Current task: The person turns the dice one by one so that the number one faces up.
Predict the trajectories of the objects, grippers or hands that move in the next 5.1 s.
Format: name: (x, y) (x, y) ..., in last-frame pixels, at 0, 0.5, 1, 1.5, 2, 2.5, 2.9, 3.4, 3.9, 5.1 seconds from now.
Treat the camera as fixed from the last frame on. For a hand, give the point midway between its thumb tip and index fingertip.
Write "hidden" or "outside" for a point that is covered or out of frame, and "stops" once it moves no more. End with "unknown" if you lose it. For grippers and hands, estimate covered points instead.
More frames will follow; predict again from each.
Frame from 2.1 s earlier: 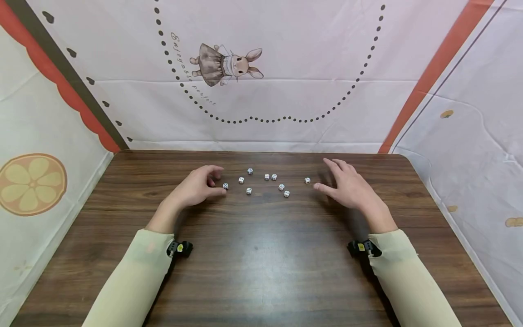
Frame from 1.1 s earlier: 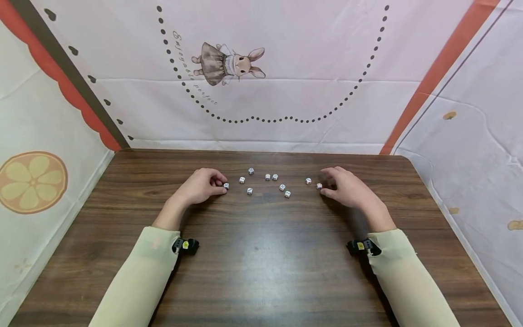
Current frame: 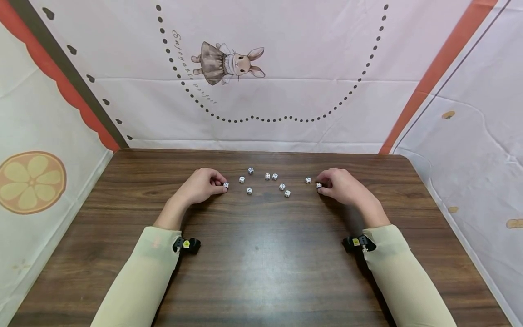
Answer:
small white die: (319, 185) (318, 186) (315, 186) (314, 188) (314, 189) (314, 188) (311, 189) stops

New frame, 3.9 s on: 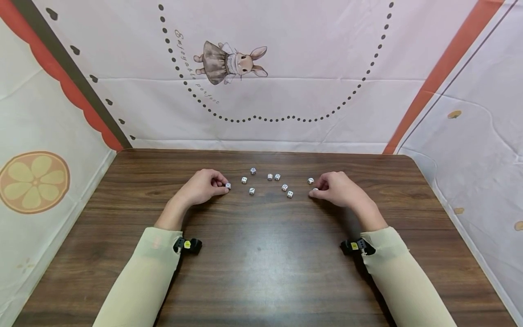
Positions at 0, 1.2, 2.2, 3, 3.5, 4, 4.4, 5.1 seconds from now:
small white die: (315, 190) (312, 190) (313, 190) (312, 190) (310, 191) (299, 197) (289, 204) (286, 207)
right hand: (312, 193) (311, 192) (312, 193) (312, 191) (309, 193) (298, 200) (288, 208) (285, 210)

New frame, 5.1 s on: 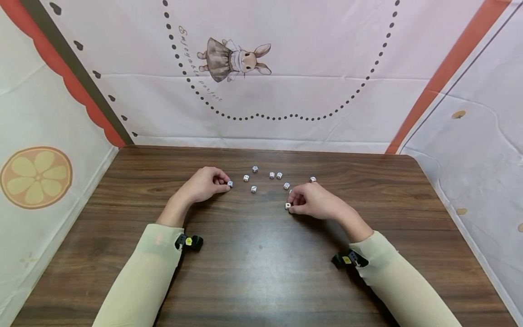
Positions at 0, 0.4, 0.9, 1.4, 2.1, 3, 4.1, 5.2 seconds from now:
right hand: (287, 209) (299, 199) (313, 181) (310, 181) (308, 181) stops

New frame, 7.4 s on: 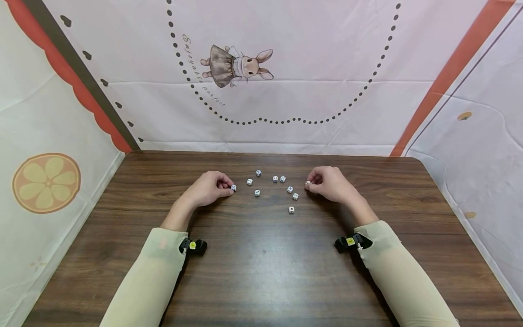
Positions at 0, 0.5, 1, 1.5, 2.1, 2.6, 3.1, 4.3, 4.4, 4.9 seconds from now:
small white die: (308, 183) (308, 184) (308, 185) (308, 185) (309, 186) (307, 185) (308, 186) (309, 187) (310, 189) (305, 200)
right hand: (305, 186) (306, 186) (306, 186) (306, 187) (306, 187) (307, 187) (307, 188) (309, 190) (309, 192) (305, 204)

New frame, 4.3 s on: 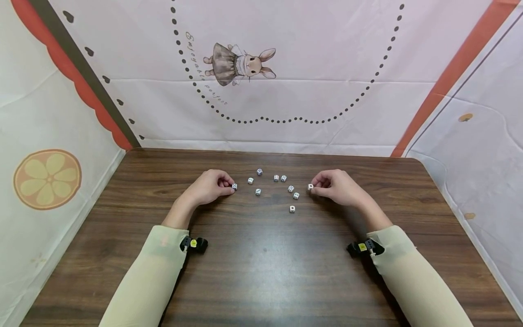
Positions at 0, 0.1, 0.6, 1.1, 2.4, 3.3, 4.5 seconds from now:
small white die: (311, 186) (311, 188) (306, 200) (300, 208) stops
small white die: (296, 195) (296, 195) (296, 195) (296, 195) (296, 195) (296, 195) (305, 185)
right hand: (310, 190) (310, 192) (306, 203) (299, 211) (299, 209) (293, 196) (303, 186)

